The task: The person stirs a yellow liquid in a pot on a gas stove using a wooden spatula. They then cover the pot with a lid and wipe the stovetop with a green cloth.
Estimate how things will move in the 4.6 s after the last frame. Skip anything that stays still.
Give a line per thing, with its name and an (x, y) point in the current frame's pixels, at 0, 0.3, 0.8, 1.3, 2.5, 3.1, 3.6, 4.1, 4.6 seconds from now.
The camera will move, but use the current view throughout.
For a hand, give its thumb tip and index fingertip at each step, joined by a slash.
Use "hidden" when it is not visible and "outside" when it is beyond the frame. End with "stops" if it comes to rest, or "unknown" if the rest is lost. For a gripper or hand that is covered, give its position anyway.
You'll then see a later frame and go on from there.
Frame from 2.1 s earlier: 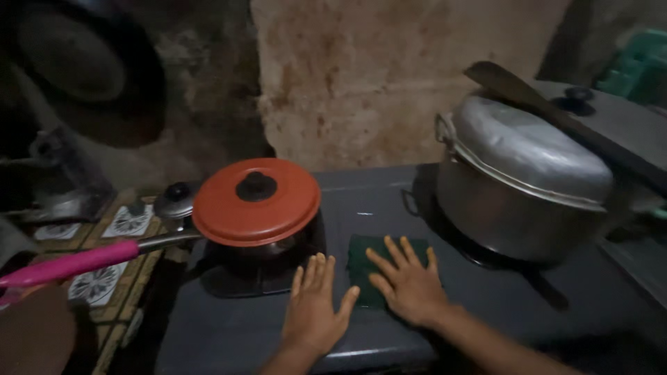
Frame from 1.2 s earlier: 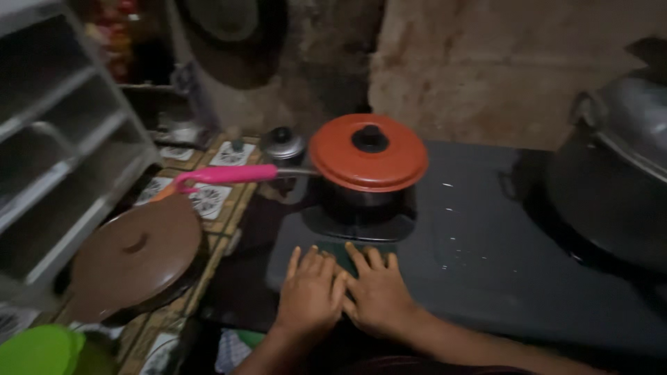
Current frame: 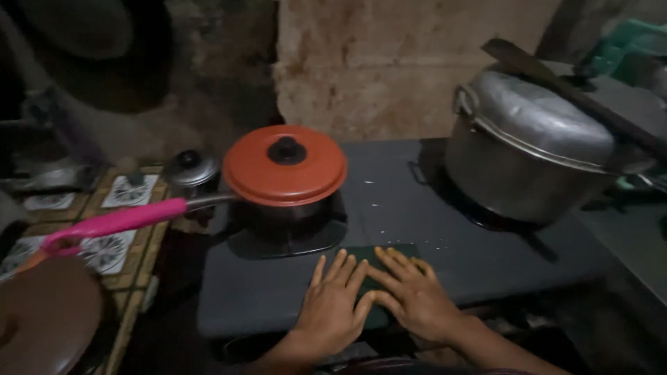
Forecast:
dark green cloth: (375, 276) (404, 256) (393, 194) (405, 213) (571, 254) (508, 267) (430, 239) (392, 217) (410, 235)
left hand: (371, 297)/(361, 262) (395, 280)/(382, 238) (398, 275)/(378, 236) (402, 274)/(382, 231) (452, 255)/(425, 232) (446, 251)/(416, 233) (429, 238)/(402, 218) (426, 245)/(405, 227) (437, 241)/(409, 222)
right hand: (373, 297)/(367, 266) (398, 268)/(398, 241) (388, 198)/(391, 177) (400, 218)/(405, 197) (584, 258)/(572, 237) (524, 280)/(501, 249) (429, 255)/(414, 227) (396, 237)/(385, 208) (412, 262)/(397, 232)

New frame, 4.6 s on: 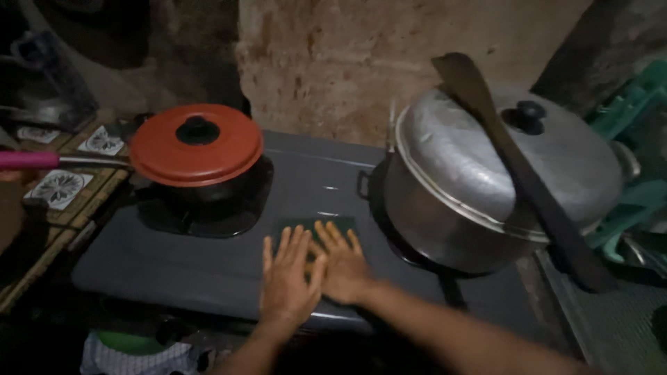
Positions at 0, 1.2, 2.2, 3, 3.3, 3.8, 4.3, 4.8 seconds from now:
dark green cloth: (315, 245) (322, 253) (333, 258) stops
dark wooden spatula: (513, 161) (516, 145) (457, 133) (620, 75) outside outside outside (653, 97)
aluminium pot lid with black knob: (511, 156) (511, 156) (511, 156) (511, 156) (489, 137) (492, 135) (526, 84) (449, 53)
left hand: (322, 258)/(305, 231) (320, 239)/(310, 233) (337, 169)/(326, 152) (425, 78)/(417, 56) (515, 100)/(521, 73) (512, 98)/(523, 89) (526, 26)/(523, 5) outside
right hand: (307, 273)/(308, 239) (625, 190)/(609, 167) (561, 131)/(546, 103) outside outside outside outside outside

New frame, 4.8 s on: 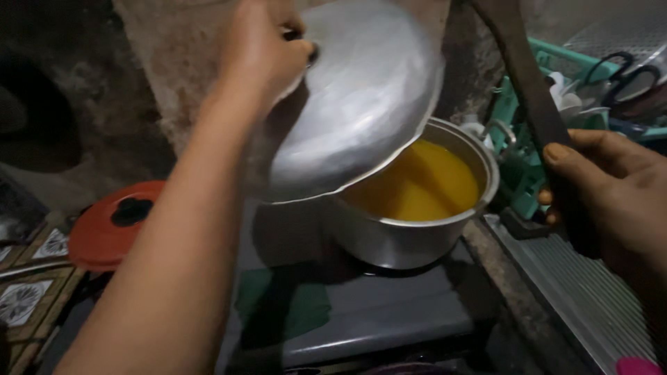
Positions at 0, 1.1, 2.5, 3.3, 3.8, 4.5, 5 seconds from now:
dark wooden spatula: (532, 89) (510, 108) (486, 150) (505, 188) (497, 158) (455, 163) (501, 174)
aluminium pot lid with black knob: (333, 99) (195, 200) (204, 213) stops
left hand: (310, 48)/(299, 28) (222, 171)/(220, 164) (300, 225)/(290, 213) (330, 283)/(314, 261) stops
right hand: (548, 151)/(554, 144) (535, 166)/(532, 160) (554, 173)/(553, 160) (560, 180)/(524, 155) (533, 106)/(552, 91) (449, 159)/(453, 148) (508, 168)/(510, 163)

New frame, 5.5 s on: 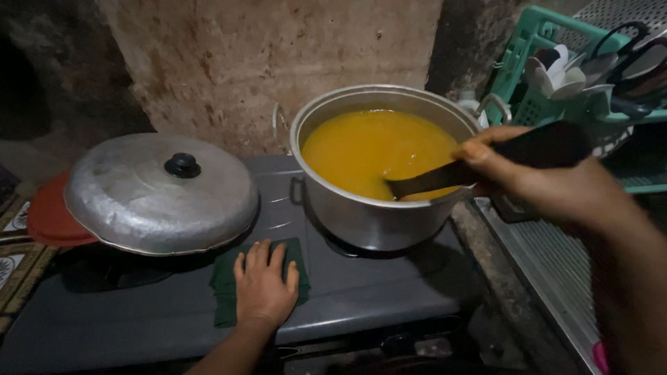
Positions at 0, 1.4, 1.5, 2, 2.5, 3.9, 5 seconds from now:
dark wooden spatula: (459, 172) (492, 153) (492, 159) (438, 163) (435, 147) (405, 159) (458, 165)
right hand: (465, 147)/(466, 159) (497, 138)/(502, 141) (494, 139)/(498, 140) (440, 153)/(443, 150) (433, 144)/(438, 136) (400, 156)/(401, 150) (458, 153)/(462, 160)

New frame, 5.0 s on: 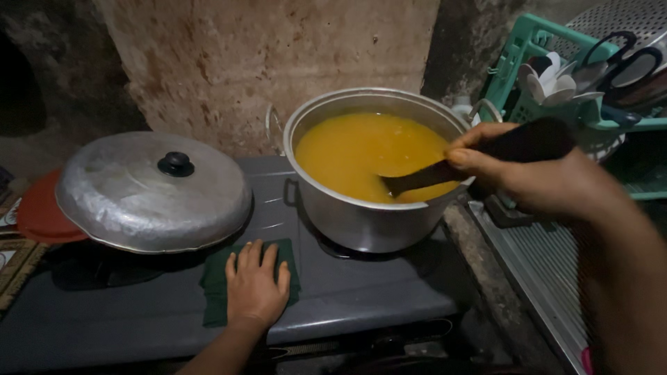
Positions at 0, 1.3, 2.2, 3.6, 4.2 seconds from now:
dark wooden spatula: (453, 168) (448, 166) (414, 163) (413, 152) (431, 159)
left hand: (284, 265)/(272, 245) (341, 290)/(336, 287) (398, 332)/(392, 353) (387, 325)/(364, 323) (396, 346)/(379, 350)
right hand: (453, 155)/(457, 163) (439, 156)/(446, 159) (405, 157)/(409, 152) (406, 151)/(409, 143) (426, 155)/(433, 149)

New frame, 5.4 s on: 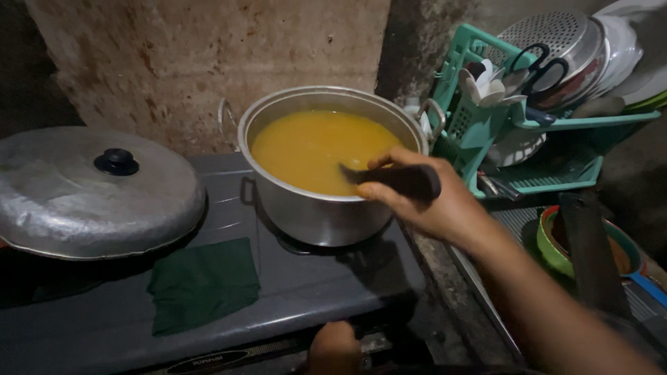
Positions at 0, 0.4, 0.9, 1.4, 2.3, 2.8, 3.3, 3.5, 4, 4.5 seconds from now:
dark wooden spatula: (380, 179) (344, 188) stops
left hand: (354, 343)/(348, 343) (346, 352)/(333, 341) (275, 277)/(266, 272) (265, 277)/(247, 259) (262, 277)/(246, 259) (260, 276)/(244, 260) (259, 277)/(242, 260) (258, 277)/(242, 260) (261, 275)/(242, 259) (263, 282)/(242, 259)
right hand: (360, 195)/(370, 173) (385, 233)/(406, 217) (345, 332)/(365, 330) (351, 340)/(356, 338) (329, 354)/(338, 350) (341, 342)/(337, 326) (341, 345)/(342, 333) (338, 346)/(343, 337) (337, 334)/(353, 330) (362, 295)/(367, 277)

